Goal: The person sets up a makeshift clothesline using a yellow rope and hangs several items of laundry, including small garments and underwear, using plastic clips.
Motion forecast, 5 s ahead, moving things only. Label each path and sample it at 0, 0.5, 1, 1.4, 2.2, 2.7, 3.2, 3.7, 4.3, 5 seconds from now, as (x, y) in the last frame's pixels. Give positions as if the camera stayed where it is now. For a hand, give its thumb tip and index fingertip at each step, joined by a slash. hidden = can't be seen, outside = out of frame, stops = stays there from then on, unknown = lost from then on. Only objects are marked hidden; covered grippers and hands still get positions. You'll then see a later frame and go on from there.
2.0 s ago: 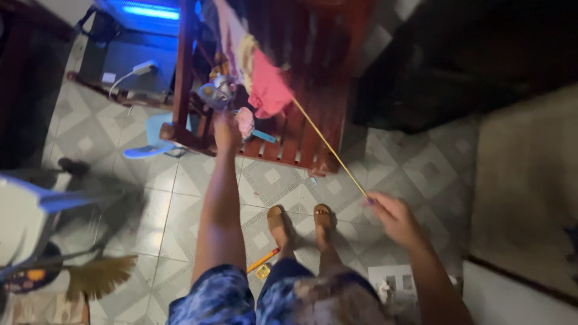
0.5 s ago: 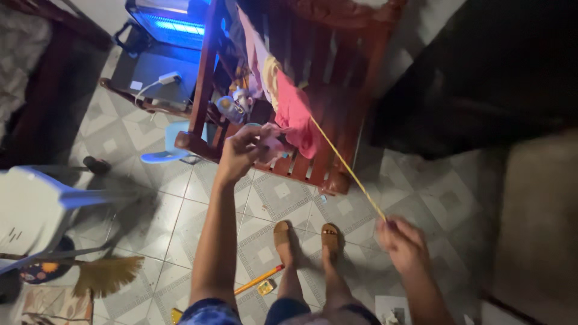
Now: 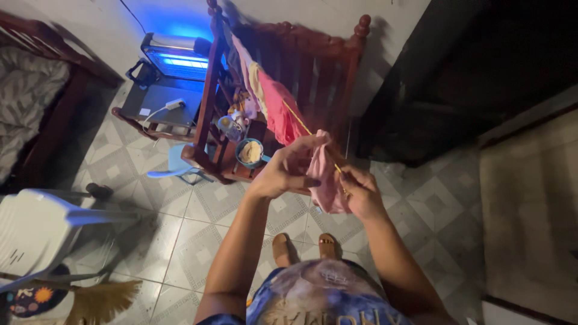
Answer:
yellow rope: (301, 122) (284, 129) (295, 124) (301, 119) (319, 98) (307, 121) (292, 137) (292, 132) (280, 136) (300, 138)
light pink underwear: (325, 176) (296, 177) (306, 182) (316, 181) (304, 150) (330, 189) (324, 206) (320, 204) (337, 193) (357, 213)
left hand: (316, 186)/(325, 138) (291, 188)/(305, 151) (285, 190)/(283, 152) (302, 215)/(302, 206) (238, 189)/(236, 182) (300, 198)/(304, 194) (316, 157)/(325, 164) (310, 158)/(318, 167) (288, 157)/(294, 158) (319, 156)/(321, 166)
right hand: (342, 176)/(339, 171) (325, 181)/(319, 177) (337, 164)/(332, 161) (344, 156)/(340, 154) (376, 119)/(368, 113) (353, 155)/(347, 153) (329, 180)/(324, 182) (326, 181)/(319, 162) (387, 204)/(384, 188) (342, 187)/(342, 177)

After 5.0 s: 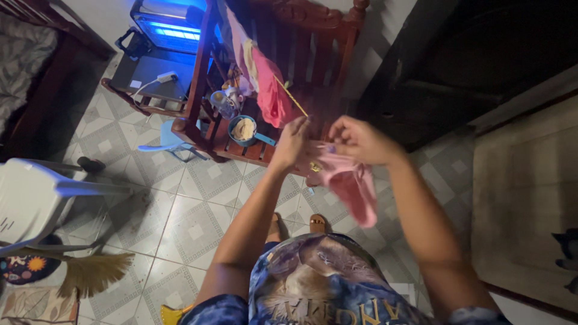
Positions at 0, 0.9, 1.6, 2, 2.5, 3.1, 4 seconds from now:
yellow rope: (293, 99) (292, 97) (290, 100) (299, 102) (337, 129) (348, 92) (405, 21)
light pink underwear: (347, 178) (364, 194) (318, 144) (331, 169) (312, 131) (371, 46) (371, 46)
left hand: (311, 119)/(313, 130) (313, 121)/(317, 131) (313, 124)/(323, 133) (323, 127)/(330, 138) (291, 93)/(295, 89) (292, 142)/(291, 136) (255, 138)/(252, 139)
right hand: (333, 150)/(333, 140) (345, 193)/(334, 186) (338, 145)/(342, 143) (343, 164)/(348, 168) (367, 167)/(367, 169) (423, 122)/(408, 126) (431, 23)/(441, 30)

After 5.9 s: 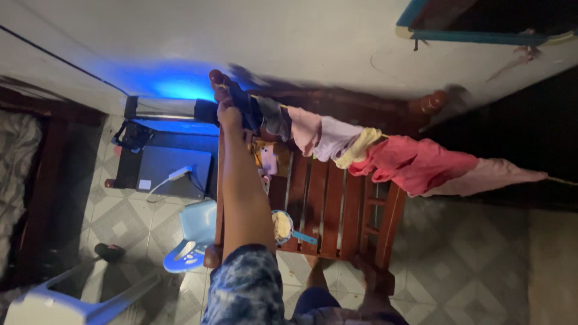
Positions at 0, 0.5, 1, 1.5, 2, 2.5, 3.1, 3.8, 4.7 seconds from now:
dusty pink garment: (304, 129) (304, 129) (304, 129) (295, 127) (292, 133) (286, 126) (286, 126) (294, 123) (287, 126)
dark grey garment: (274, 117) (274, 117) (260, 118) (250, 115) (250, 115) (258, 112) (281, 133) (326, 163) (326, 163)
dark navy garment: (245, 106) (240, 109) (229, 100) stops
left hand: (233, 107)/(231, 95) (227, 99)/(223, 90) (240, 97)/(240, 99) (279, 114)/(279, 111) (267, 106)/(267, 112) (252, 108)/(244, 100) (243, 105)/(240, 100) (257, 98)/(252, 95) (278, 116)/(281, 103)

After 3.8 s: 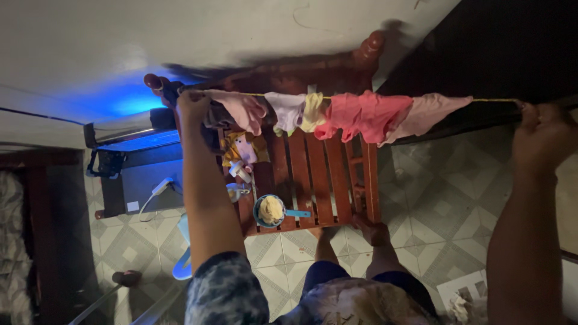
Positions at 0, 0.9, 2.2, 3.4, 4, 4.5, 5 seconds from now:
yellow rope: (327, 98) (327, 102) (323, 97) (310, 98) (307, 99) (309, 98) (313, 95)
pale yellow garment: (313, 111) (313, 111) (313, 111) (249, 115) (269, 114) (244, 112) (253, 110)
pale lavender garment: (286, 110) (286, 110) (248, 114) (217, 114) stops
dusty pink garment: (240, 109) (225, 110) (197, 111) stops
left hand: (205, 95)/(201, 93) (227, 107)/(226, 94) (248, 109)/(252, 103) (239, 101)/(235, 99) (246, 89)/(241, 91) (221, 91)/(210, 86) (252, 112)/(246, 103)
right hand: (531, 119)/(530, 122) (531, 122)/(533, 124) (530, 114)/(530, 118) (518, 113)/(518, 117) (515, 112)/(517, 117) (521, 107)/(520, 111) (530, 103)/(530, 110)

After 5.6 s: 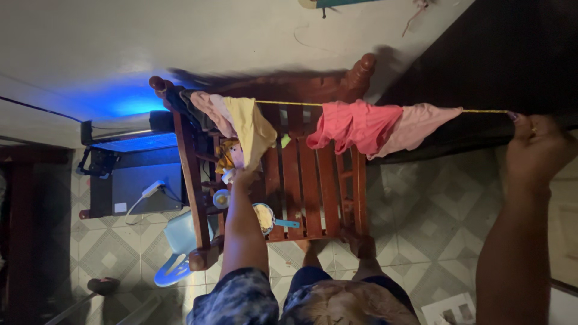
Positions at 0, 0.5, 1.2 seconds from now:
yellow rope: (314, 105) (310, 104) (326, 118)
bright coral pink garment: (357, 126) (357, 126) (267, 134)
pale yellow garment: (251, 129) (252, 112) (252, 112)
left hand: (260, 171)/(252, 167) (299, 125)/(302, 120) (228, 110)/(223, 113)
right hand: (523, 129)/(522, 133) (517, 130)/(519, 134) (486, 138)/(488, 141)

